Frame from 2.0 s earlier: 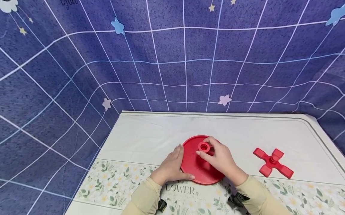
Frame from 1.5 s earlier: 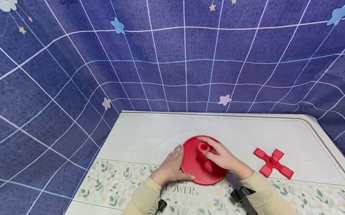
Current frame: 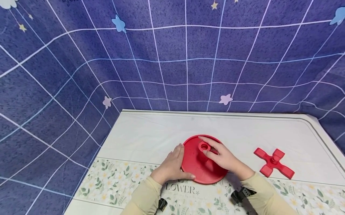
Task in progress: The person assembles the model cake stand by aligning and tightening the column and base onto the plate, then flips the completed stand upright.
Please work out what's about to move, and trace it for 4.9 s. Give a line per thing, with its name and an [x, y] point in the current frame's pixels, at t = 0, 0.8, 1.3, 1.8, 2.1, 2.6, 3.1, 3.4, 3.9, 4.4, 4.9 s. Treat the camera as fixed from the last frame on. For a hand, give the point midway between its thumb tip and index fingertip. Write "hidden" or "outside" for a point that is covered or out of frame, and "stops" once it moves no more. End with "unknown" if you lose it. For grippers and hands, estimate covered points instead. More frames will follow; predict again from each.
right hand: [197, 145] [198, 148] [197, 145] [197, 147] [198, 147] [197, 144] [197, 148] [197, 147] [197, 147] [215, 145] [275, 155]

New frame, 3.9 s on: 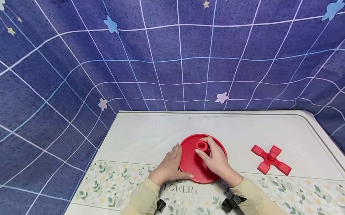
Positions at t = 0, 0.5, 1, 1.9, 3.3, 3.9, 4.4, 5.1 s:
red cross-shaped base: [270, 159] [270, 159] [270, 159] [271, 153] [211, 141] [203, 142] stops
right hand: [194, 147] [212, 144] [272, 153] [280, 159] [203, 137] [186, 150] [186, 149] [212, 139]

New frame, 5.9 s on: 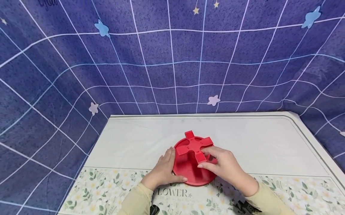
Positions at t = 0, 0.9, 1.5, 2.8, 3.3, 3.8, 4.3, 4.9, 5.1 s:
right hand: [196, 159] [207, 147] [196, 160] [198, 158] [196, 157] [206, 146] [204, 154] [202, 156] [199, 158]

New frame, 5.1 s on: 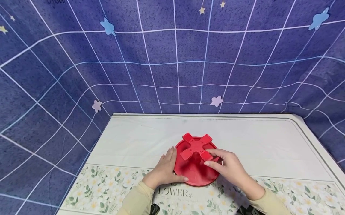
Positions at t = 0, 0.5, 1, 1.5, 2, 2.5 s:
right hand: [201, 158] [201, 159] [200, 159] [201, 158] [212, 160] [212, 161]

